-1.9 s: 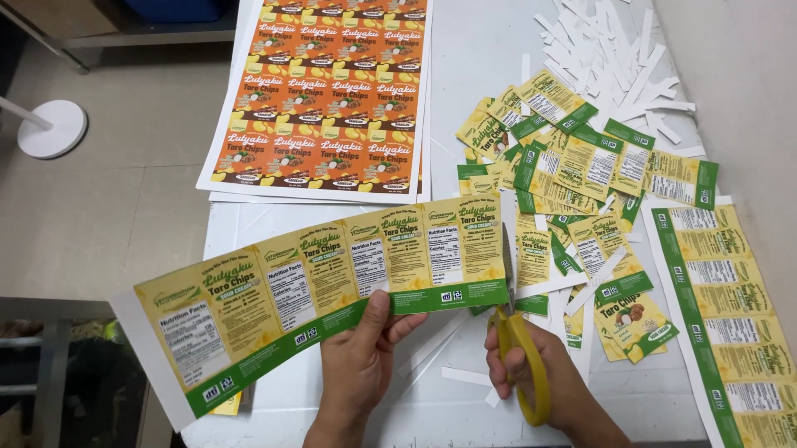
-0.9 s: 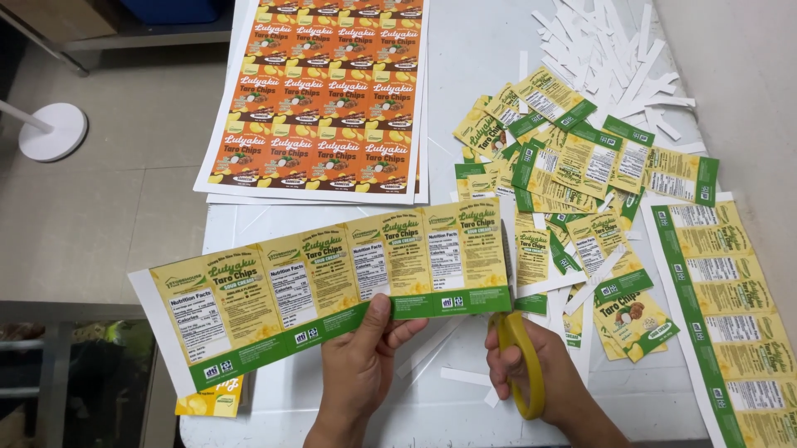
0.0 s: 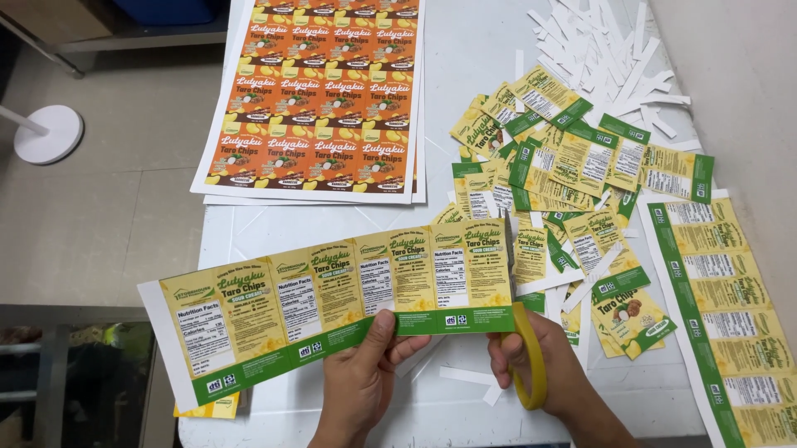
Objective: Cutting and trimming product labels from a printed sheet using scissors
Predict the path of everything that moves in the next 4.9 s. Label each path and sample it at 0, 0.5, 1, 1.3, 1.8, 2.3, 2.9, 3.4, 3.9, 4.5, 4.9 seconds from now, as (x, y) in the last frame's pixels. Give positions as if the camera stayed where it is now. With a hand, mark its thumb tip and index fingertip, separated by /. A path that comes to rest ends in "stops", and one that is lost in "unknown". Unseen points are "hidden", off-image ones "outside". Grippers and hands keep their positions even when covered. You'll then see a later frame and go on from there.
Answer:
yellow-handled scissors: (517, 311) (550, 289) (490, 343) (477, 331) (477, 323) (479, 326) (478, 326) (479, 324) (480, 320) (485, 319) (490, 322)
yellow-green label strip, cut down to one label: (334, 302) (346, 298) (331, 240) (358, 253) (358, 254) (356, 254) (355, 256) (358, 255) (359, 252) (371, 246) (386, 271)
left hand: (386, 315)/(371, 282) (392, 313)/(389, 288) (366, 263)/(375, 254) (396, 267)/(431, 291) (395, 274)/(438, 293) (396, 274)/(429, 292) (396, 274)/(434, 292) (397, 273)/(432, 292) (398, 274)/(431, 290) (387, 276)/(412, 285) (395, 297)/(404, 283)
right hand: (507, 343)/(485, 333) (496, 329)/(499, 317) (526, 403)/(472, 385) (504, 386)/(458, 362) (508, 380)/(458, 356) (511, 384)/(458, 359) (506, 382)/(458, 359) (492, 373)/(460, 360) (470, 366)/(468, 361) (482, 364)/(475, 359) (496, 363)/(470, 356)

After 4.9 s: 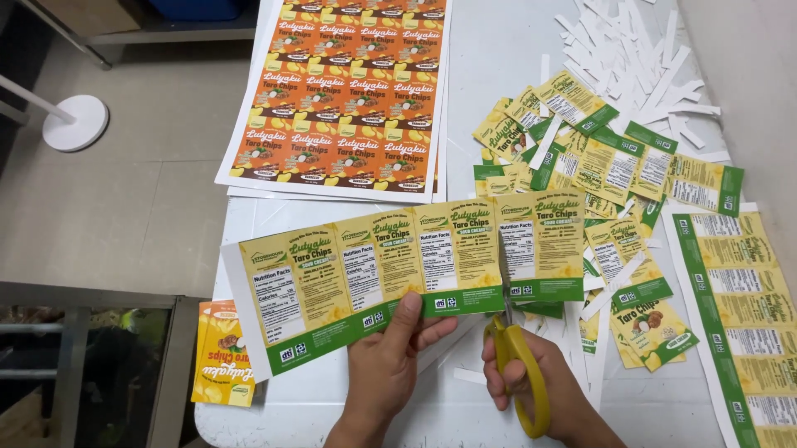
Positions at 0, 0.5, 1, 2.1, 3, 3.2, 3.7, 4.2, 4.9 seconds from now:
yellow-handled scissors: (508, 326) (509, 322) (516, 324) (519, 314) (494, 336) (495, 331) stops
yellow-green label strip, cut down to one label: (406, 270) (403, 270) (375, 294) (388, 296) (417, 229) (426, 236) (433, 240) stops
single yellow-green chip label: hidden hidden (545, 257) (541, 202) (557, 141) stops
left hand: (414, 296)/(422, 283) (414, 297)/(415, 277) (421, 310)/(430, 296) (426, 315)/(426, 292) (423, 263)/(452, 263) (431, 267)/(453, 270) (436, 273)/(456, 278) stops
right hand: (514, 368)/(485, 360) (497, 363)/(489, 360) (520, 363)/(487, 355) (499, 344)/(509, 357) (525, 392)/(471, 369) (522, 382)/(474, 364) (516, 377)/(474, 361) (501, 372)/(476, 363) (492, 371)/(481, 365)

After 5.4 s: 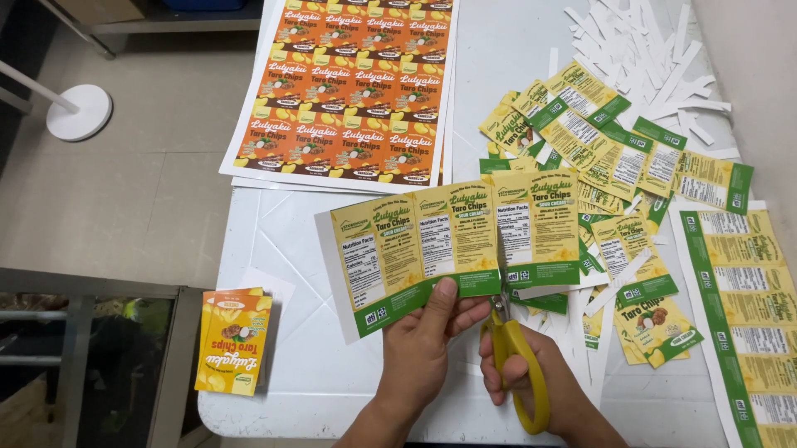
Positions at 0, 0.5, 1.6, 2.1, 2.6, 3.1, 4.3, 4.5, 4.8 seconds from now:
yellow-handled scissors: (506, 321) (506, 320) (511, 319) (516, 313) (529, 296) (631, 269) (499, 322) stops
yellow-green label strip, cut down to one label: (451, 246) (453, 250) (426, 275) (431, 284) (440, 297) (365, 204) (475, 216) stops
single yellow-green chip label: hidden hidden (543, 252) (546, 259) (484, 238) stops
left hand: (451, 282)/(471, 293) (452, 283)/(471, 285) (461, 303)/(471, 291) (462, 311)/(462, 293) (458, 333)/(452, 307) (350, 263)/(351, 240) (442, 267)/(453, 247) stops
right hand: (520, 365)/(481, 356) (513, 361)/(485, 355) (514, 357)/(488, 352) (512, 347)/(491, 348) (479, 339)/(495, 336) (634, 330)/(570, 306) (514, 369)/(476, 355) (511, 368)/(476, 357) (492, 361)/(478, 356)

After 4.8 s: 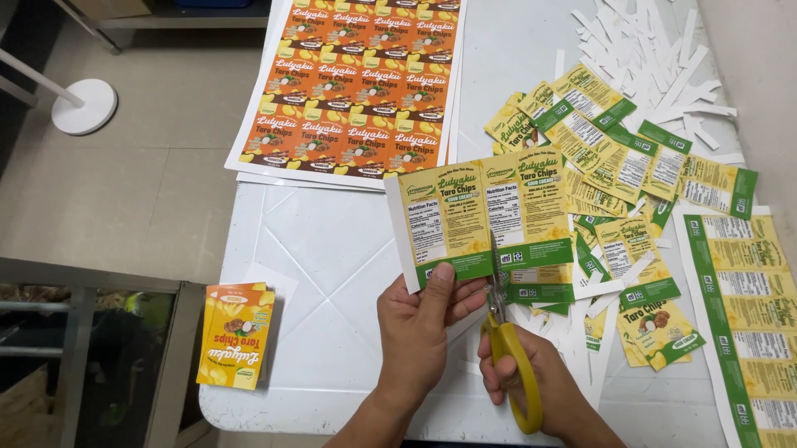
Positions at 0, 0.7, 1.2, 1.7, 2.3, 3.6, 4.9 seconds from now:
yellow-handled scissors: (501, 321) (501, 322) (509, 320) (510, 319) (517, 318) (536, 292) (597, 266)
yellow-green label strip, cut down to one label: (481, 217) (481, 217) (494, 241) (496, 241) (467, 262) (455, 271) (487, 337)
single yellow-green chip label: hidden hidden hidden hidden (557, 252) (518, 257) (571, 260)
left hand: (447, 266)/(458, 245) (448, 266)/(462, 248) (461, 284)/(476, 273) (463, 285)/(477, 271) (468, 300)/(483, 283) (455, 307)/(466, 291) (448, 318)/(458, 294)
right hand: (495, 360)/(481, 355) (494, 362)/(486, 361) (502, 355)/(488, 353) (496, 354)/(491, 356) (510, 350)/(491, 349) (530, 316)/(510, 331) (535, 315)/(546, 304)

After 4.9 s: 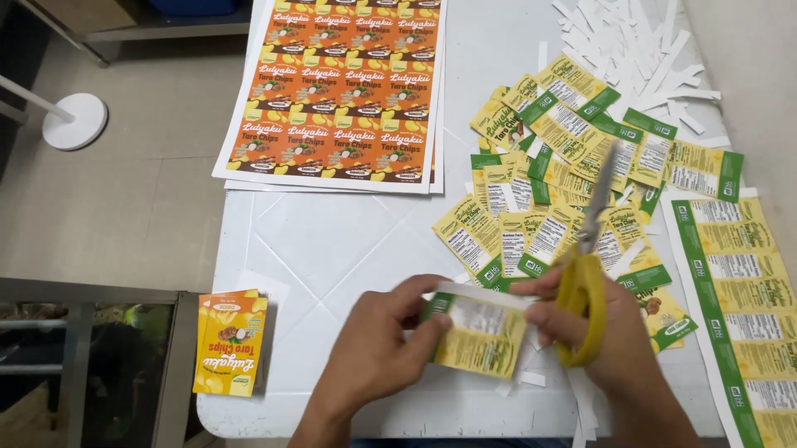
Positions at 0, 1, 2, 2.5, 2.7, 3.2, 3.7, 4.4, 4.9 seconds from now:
yellow-handled scissors: (585, 255) (504, 338) (497, 328) (498, 328) (498, 328) (499, 327) (503, 324) (511, 322) (513, 321)
yellow-green label strip, cut down to one label: (479, 331) (423, 218) (437, 230) (438, 232) (438, 232) (439, 233) (452, 251) (461, 265) (463, 265)
left hand: (439, 314)/(449, 289) (424, 243)/(436, 228) (437, 251)/(447, 236) (440, 255)/(451, 237) (441, 256)/(451, 238) (441, 255)/(452, 240) (452, 272)/(463, 261) (460, 284)/(472, 273) (462, 285)/(475, 273)
right hand: (527, 307)/(537, 295) (536, 394)/(480, 364) (515, 375)/(476, 360) (491, 369)/(484, 364) (488, 370)/(485, 364) (488, 372)/(488, 366) (501, 364)/(488, 360) (515, 361)/(487, 355) (492, 364)/(487, 355)

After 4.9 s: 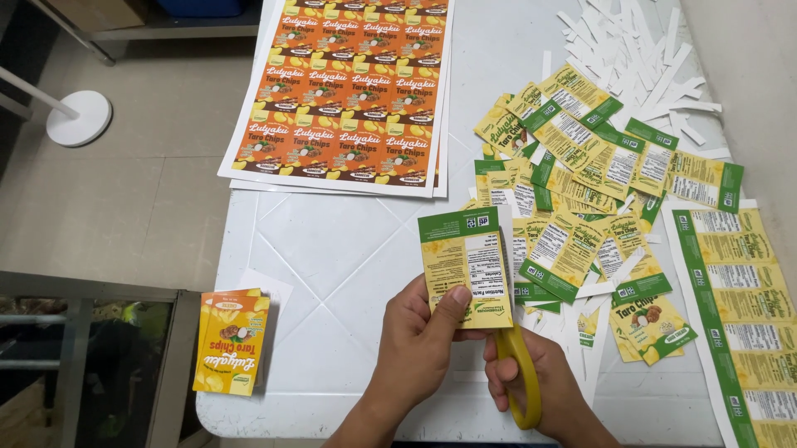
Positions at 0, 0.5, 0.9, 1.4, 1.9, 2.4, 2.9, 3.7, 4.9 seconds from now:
yellow-handled scissors: (513, 326) (515, 324) (514, 323) (574, 306) (580, 310) (523, 344) (502, 334) (507, 329) (508, 330)
yellow-green label strip, cut down to one label: (466, 269) (471, 282) (469, 288) (451, 283) (477, 311) (418, 278) (430, 263) (437, 268) (442, 279)
left hand: (465, 288)/(477, 277) (470, 301)/(484, 292) (469, 308)/(482, 296) (455, 306)/(466, 292) (486, 347)/(496, 327) (452, 291)/(452, 270) (462, 270)/(465, 255) (468, 275)/(469, 254) (474, 287)/(472, 267)
right hand: (492, 369)/(488, 359) (506, 356)/(480, 351) (508, 356)/(475, 352) (579, 340)/(534, 338) (510, 355)/(530, 339) (553, 414)/(492, 368) (521, 387)/(480, 365) (514, 372)/(488, 359) (501, 368)/(489, 363)

